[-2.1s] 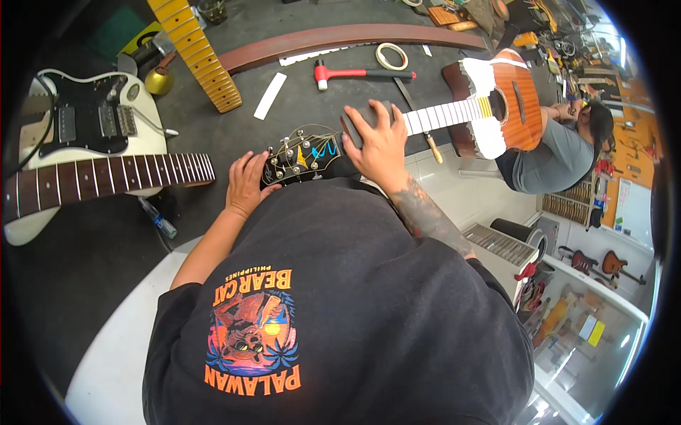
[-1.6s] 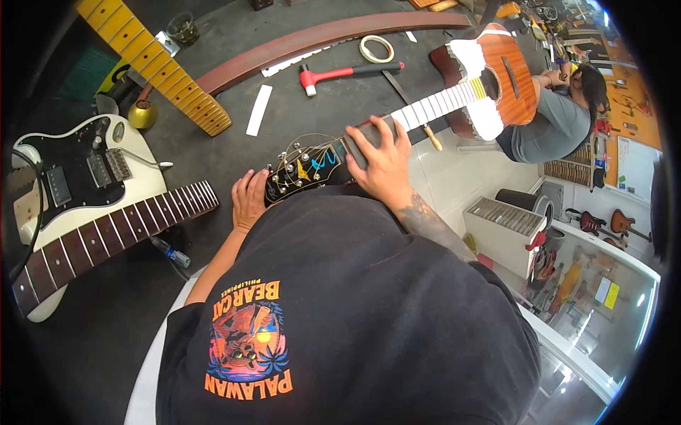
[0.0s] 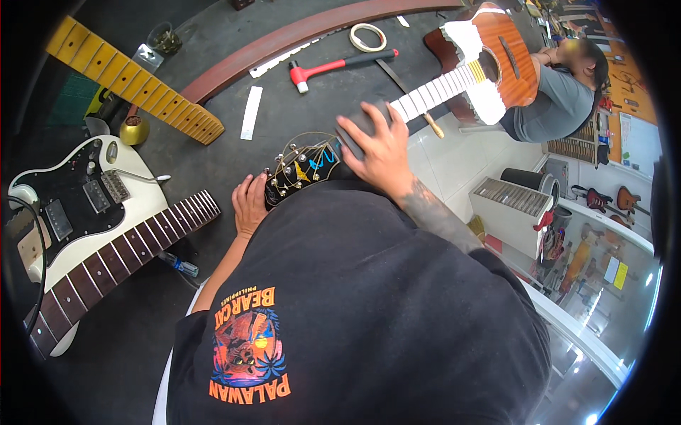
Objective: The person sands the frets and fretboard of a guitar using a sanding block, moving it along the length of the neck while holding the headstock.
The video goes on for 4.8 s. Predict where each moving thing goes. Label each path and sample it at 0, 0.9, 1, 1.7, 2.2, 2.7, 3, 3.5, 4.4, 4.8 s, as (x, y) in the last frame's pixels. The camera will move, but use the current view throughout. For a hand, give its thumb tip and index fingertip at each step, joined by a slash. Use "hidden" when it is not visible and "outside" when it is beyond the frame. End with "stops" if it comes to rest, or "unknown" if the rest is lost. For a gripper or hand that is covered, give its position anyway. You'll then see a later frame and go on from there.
dark gray sanding block: (364, 126) (375, 142) (367, 135) (366, 134) (357, 122) (379, 149) (368, 136) (367, 136) (398, 104) (397, 101)
right hand: (349, 148)/(342, 123) (354, 154)/(347, 129) (351, 150)/(345, 124) (349, 151)/(345, 125) (345, 147)/(340, 120) (355, 164)/(353, 141) (348, 155)/(346, 131) (347, 155)/(346, 129) (380, 117)/(380, 94) (382, 121)/(382, 98)

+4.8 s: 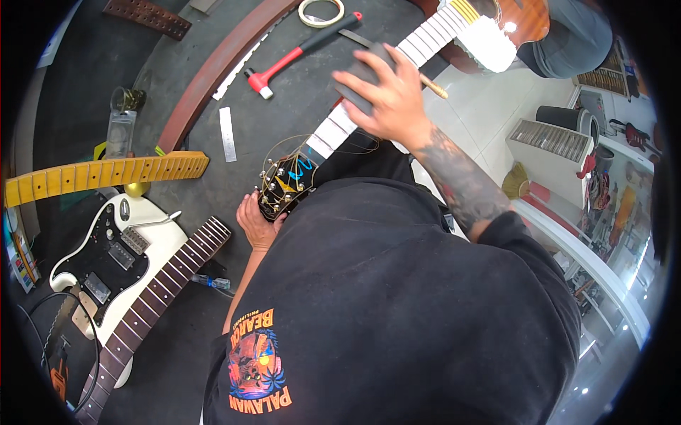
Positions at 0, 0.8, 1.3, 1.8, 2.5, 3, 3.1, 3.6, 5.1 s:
dark gray sanding block: (366, 78) (366, 77) (386, 50) (405, 65) (408, 35) (412, 39) (438, 59) (418, 37) (452, 44)
left hand: (286, 210)/(253, 193) (281, 216)/(247, 197) (281, 218)/(247, 202) (281, 220)/(248, 203) (278, 222)/(247, 201) (276, 226)/(246, 205) (275, 227)/(246, 205) (269, 226)/(242, 203) (269, 227)/(246, 212)
right hand: (356, 105)/(344, 82) (354, 108)/(343, 83) (379, 76)/(367, 50) (392, 91)/(382, 63) (398, 60)/(388, 33) (406, 68)/(397, 40) (419, 77)/(411, 48) (409, 63)/(404, 34) (437, 62)/(433, 35)

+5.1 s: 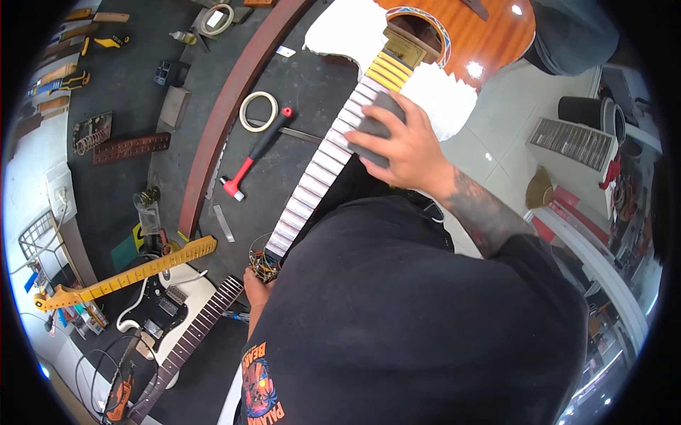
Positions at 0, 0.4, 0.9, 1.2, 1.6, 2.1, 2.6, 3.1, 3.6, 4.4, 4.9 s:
dark gray sanding block: (378, 129) (376, 127) (384, 102) (391, 106) (388, 98) (367, 83) (392, 100) (432, 139) (430, 144) (384, 85) (383, 85)
left hand: (273, 276)/(255, 266) (271, 278)/(255, 267) (271, 279)/(254, 266) (273, 280)/(255, 267) (270, 281)/(255, 270) (272, 277)/(253, 268) (270, 274)/(251, 269) (265, 282)/(252, 270) (261, 284)/(248, 269) (273, 283)/(259, 267) (270, 284)/(258, 273)
right hand: (364, 155)/(348, 133) (361, 150)/(345, 130) (374, 131)/(358, 108) (375, 130)/(359, 107) (373, 125)/(355, 102) (365, 117)/(348, 94) (376, 122)/(359, 100) (418, 164)/(407, 136) (418, 170)/(419, 137) (376, 117)/(378, 81) (383, 122)/(384, 87)

